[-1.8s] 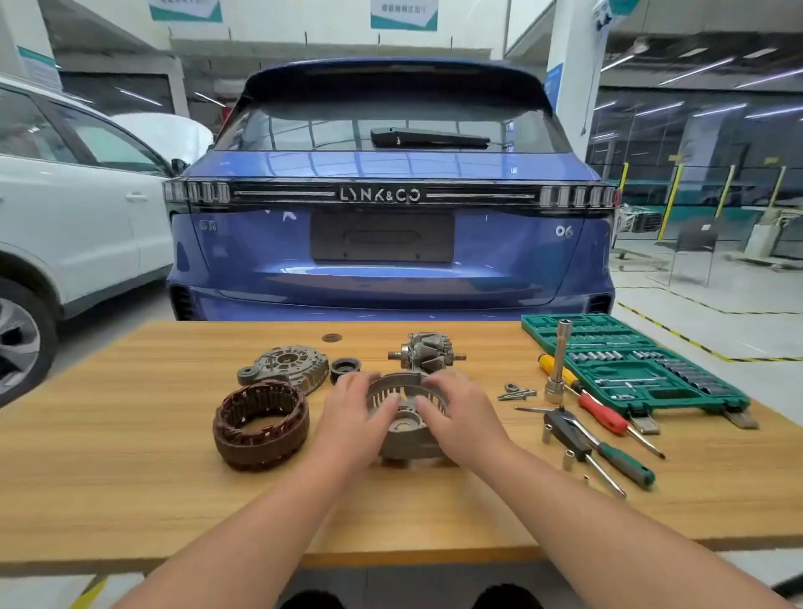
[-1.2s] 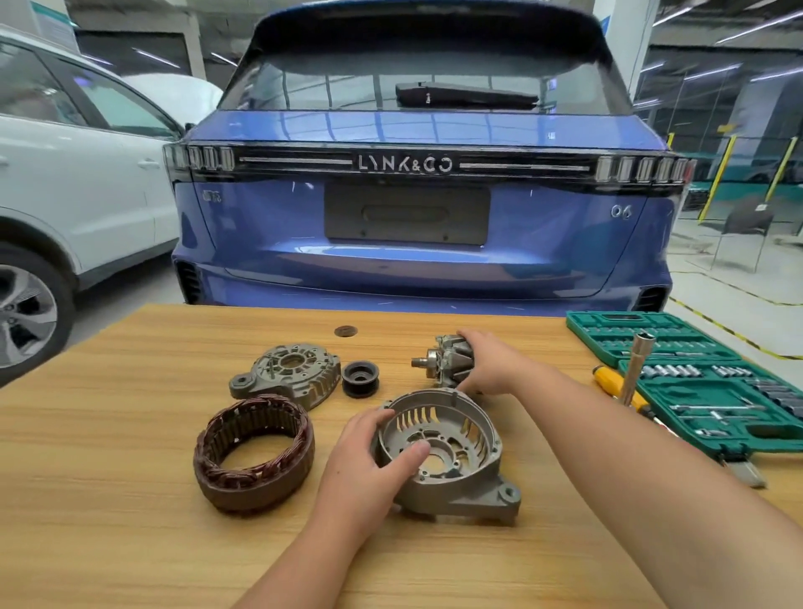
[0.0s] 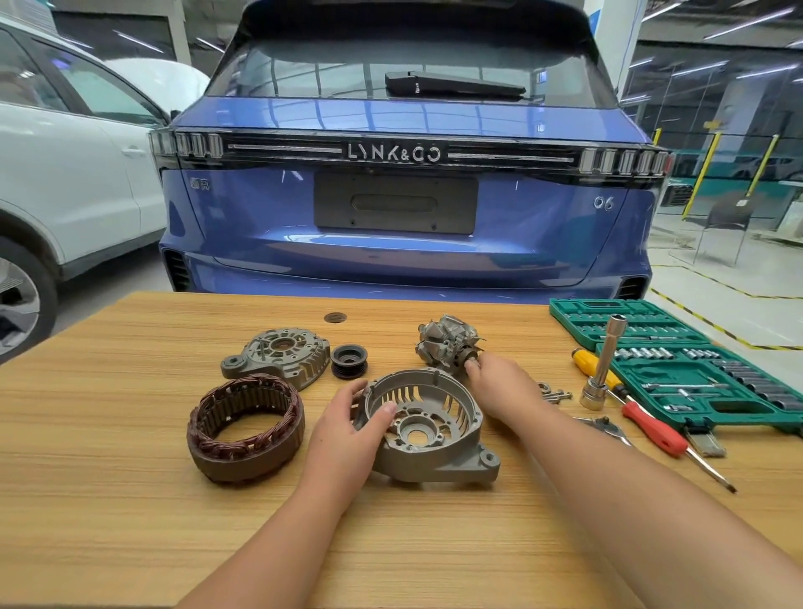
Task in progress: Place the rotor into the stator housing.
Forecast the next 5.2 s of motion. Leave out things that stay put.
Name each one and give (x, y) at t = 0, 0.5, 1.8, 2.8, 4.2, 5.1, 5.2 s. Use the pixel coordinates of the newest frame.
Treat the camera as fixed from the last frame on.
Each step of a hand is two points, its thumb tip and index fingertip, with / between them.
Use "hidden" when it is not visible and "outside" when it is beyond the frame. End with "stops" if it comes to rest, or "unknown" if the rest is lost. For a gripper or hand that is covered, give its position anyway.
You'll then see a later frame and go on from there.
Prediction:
grey vented alternator housing with two mounting ears: (420, 427) (421, 427) (422, 427) (427, 445) (423, 440) (418, 447) (416, 447)
metal claw-pole rotor with shaft: (448, 345) (457, 350) (485, 366) (418, 406) stops
left hand: (387, 400)/(369, 375) (385, 396)/(366, 378) (373, 395)/(370, 393) (356, 389)/(370, 425) (378, 413)/(366, 410) (381, 405)/(365, 398) (382, 386)/(372, 400)
right hand: (467, 358)/(477, 375) (480, 352)/(488, 368) (490, 311)/(503, 336) (413, 336)/(444, 359) (406, 344)/(432, 369) (425, 356)/(428, 388) (423, 352)/(425, 385)

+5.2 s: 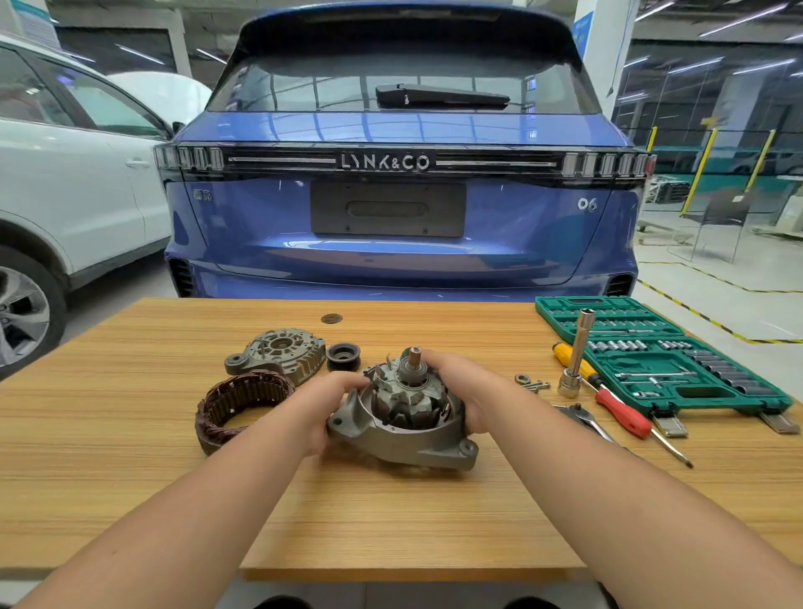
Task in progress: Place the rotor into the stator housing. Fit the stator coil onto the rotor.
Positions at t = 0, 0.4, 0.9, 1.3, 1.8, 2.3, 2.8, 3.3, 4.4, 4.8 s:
grey vented alternator housing with two mounting ears: (404, 433) (404, 436) (402, 441) (401, 436) (402, 436) (405, 438) (407, 424) (410, 414) (411, 405) (410, 395)
metal claw-pole rotor with shaft: (408, 393) (408, 397) (400, 403) (400, 400) (401, 401) (407, 412) (410, 412) (416, 439) (415, 442) (413, 426)
left hand: (372, 378)/(364, 392) (397, 365)/(377, 397) (383, 395)/(369, 409) (386, 389)/(373, 416) (385, 398)/(372, 416) (387, 421)/(382, 421) (389, 424)/(386, 406) (387, 458)/(393, 379) (393, 472)/(398, 372) (385, 448)/(397, 366)
right hand: (408, 347)/(413, 378) (415, 375)/(418, 390) (406, 371)/(409, 398) (405, 366)/(417, 389) (405, 373)/(412, 394) (409, 386)/(417, 401) (414, 389)/(426, 373) (425, 434)/(425, 372) (425, 460)/(431, 374) (424, 427)/(422, 374)

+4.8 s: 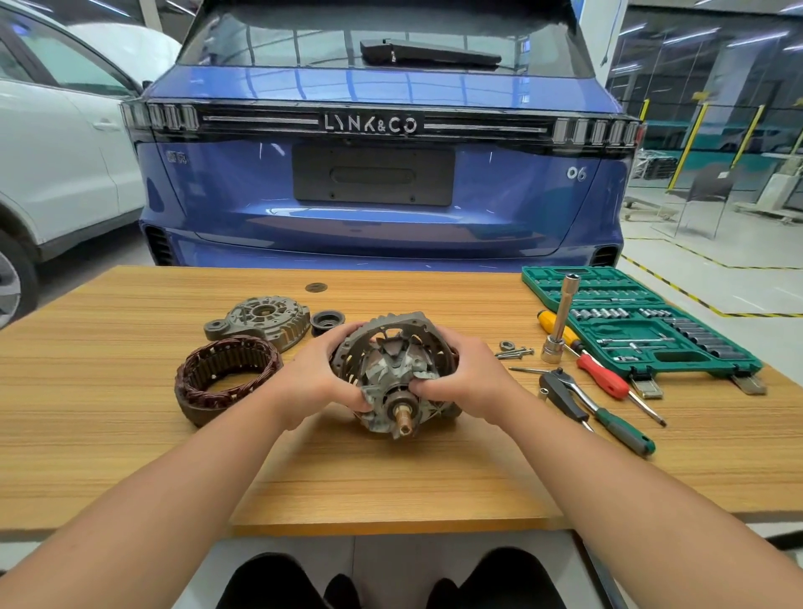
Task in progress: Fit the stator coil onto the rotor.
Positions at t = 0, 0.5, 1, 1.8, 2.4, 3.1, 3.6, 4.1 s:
grey vented alternator housing with two mounting ears: (394, 358) (395, 375) (392, 401) (392, 402) (393, 399) (395, 396) (399, 352) (407, 361)
metal claw-pole rotor with shaft: (397, 388) (400, 375) (394, 378) (394, 365) (396, 363) (400, 373) (405, 384) (413, 406)
left hand: (369, 410)/(381, 328) (373, 386)/(378, 350) (372, 375)/(373, 372) (370, 352)/(369, 371) (370, 349)/(368, 367) (377, 368)/(376, 366) (379, 402)/(376, 319) (386, 422)/(385, 329)
right hand: (408, 388)/(407, 338) (402, 359)/(412, 357) (398, 346)/(398, 362) (399, 326)/(400, 353) (400, 322)/(403, 348) (408, 341)/(410, 354) (413, 386)/(431, 336) (430, 421)/(425, 322)

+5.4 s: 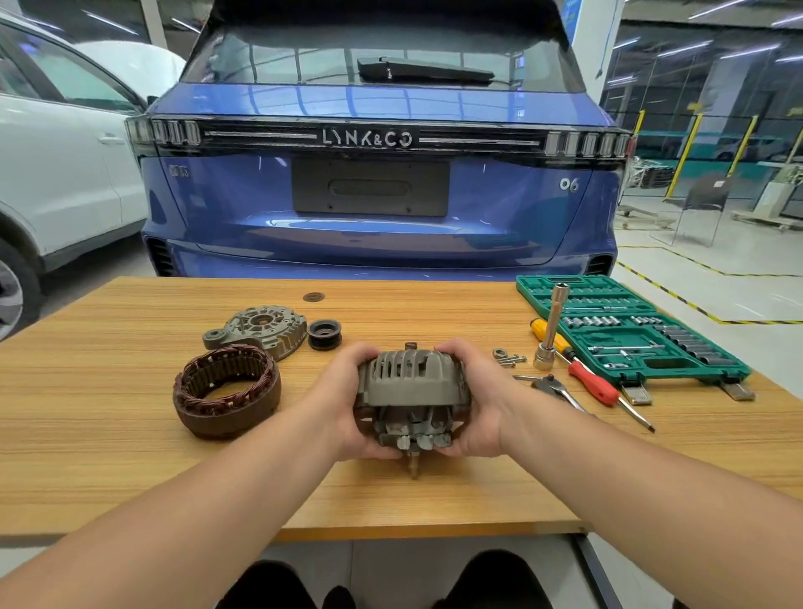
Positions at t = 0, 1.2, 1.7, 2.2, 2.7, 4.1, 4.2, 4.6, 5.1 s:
grey vented alternator housing with two mounting ears: (413, 383) (406, 394) (395, 394) (396, 395) (401, 393) stops
metal claw-pole rotor with shaft: (413, 426) (409, 391) (399, 392) (398, 389) (403, 388) stops
left hand: (387, 353)/(413, 380) (375, 347)/(392, 367) (367, 353)/(387, 379) (368, 352)/(383, 377) (375, 345)/(383, 367) (342, 337)/(302, 331) (352, 333)/(331, 306) (364, 336)/(367, 336) (359, 339)/(366, 340)
right hand: (425, 353)/(407, 389) (421, 352)/(409, 375) (408, 350)/(401, 381) (404, 351)/(408, 382) (408, 346)/(414, 381) (407, 341)/(405, 369) (407, 342)/(406, 370) (407, 342)/(401, 371) (418, 345)/(403, 368)

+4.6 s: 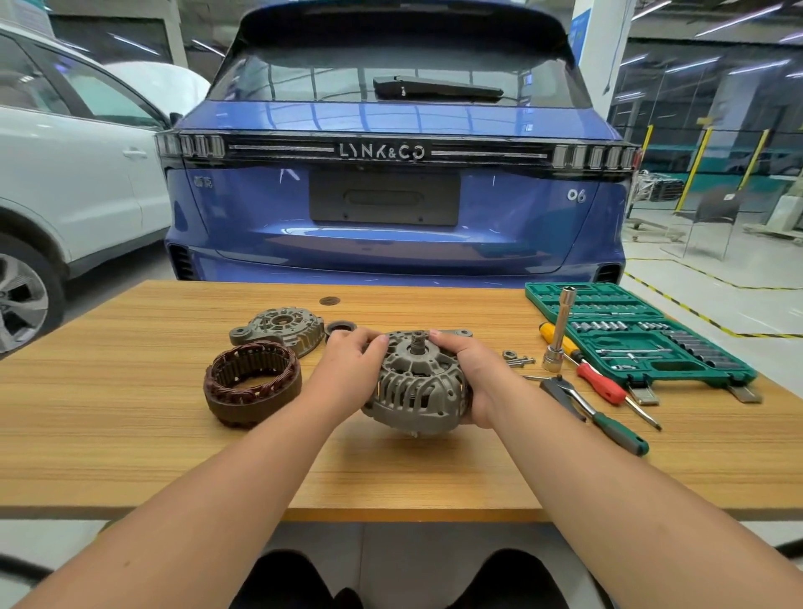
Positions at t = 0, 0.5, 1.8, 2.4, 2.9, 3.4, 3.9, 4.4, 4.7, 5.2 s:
grey vented alternator housing with two mounting ears: (415, 380) (418, 382) (406, 389) (409, 382) (415, 383) (410, 380) (414, 381) (409, 388) (406, 394) (410, 388)
left hand: (382, 331)/(384, 333) (377, 334)/(383, 336) (391, 355)/(403, 378) (388, 346)/(403, 368) (394, 341)/(403, 371) (390, 338)/(393, 373) (390, 338)/(394, 372) (373, 344)/(391, 375) (378, 361)/(392, 381) (387, 333)/(398, 367)
right hand: (422, 337)/(416, 366) (432, 340)/(418, 363) (416, 358)/(404, 378) (424, 356)/(412, 366) (431, 352)/(419, 371) (426, 346)/(421, 370) (433, 347)/(423, 373) (426, 365)/(420, 373) (426, 385)/(422, 373) (425, 385)/(421, 365)

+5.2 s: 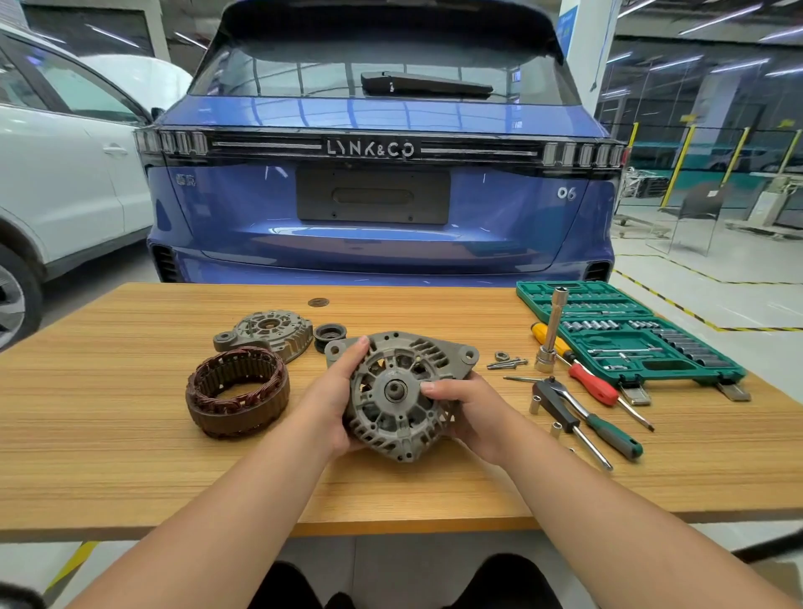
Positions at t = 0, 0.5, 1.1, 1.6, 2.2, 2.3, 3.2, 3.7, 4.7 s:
grey vented alternator housing with two mounting ears: (401, 394) (402, 394) (403, 387) (382, 412) (394, 434) (396, 427) (392, 447) (403, 428) (401, 420)
metal claw-pole rotor with shaft: (398, 392) (401, 391) (402, 405) (379, 377) (397, 393) (400, 386) (392, 408) (404, 403) (405, 398)
left hand: (377, 338)/(389, 372) (380, 339)/(384, 359) (369, 364)/(368, 355) (338, 458)/(358, 365) (326, 455)/(365, 371) (315, 448)/(362, 364) (380, 386)/(376, 412) (391, 379)/(378, 362) (300, 403)/(284, 358)
right hand: (417, 392)/(412, 370) (427, 324)/(412, 360) (457, 354)/(441, 368) (421, 420)/(400, 361) (462, 463)/(421, 378) (465, 459)/(426, 378) (400, 391)/(408, 414) (417, 391)/(417, 381) (450, 374)/(442, 375)

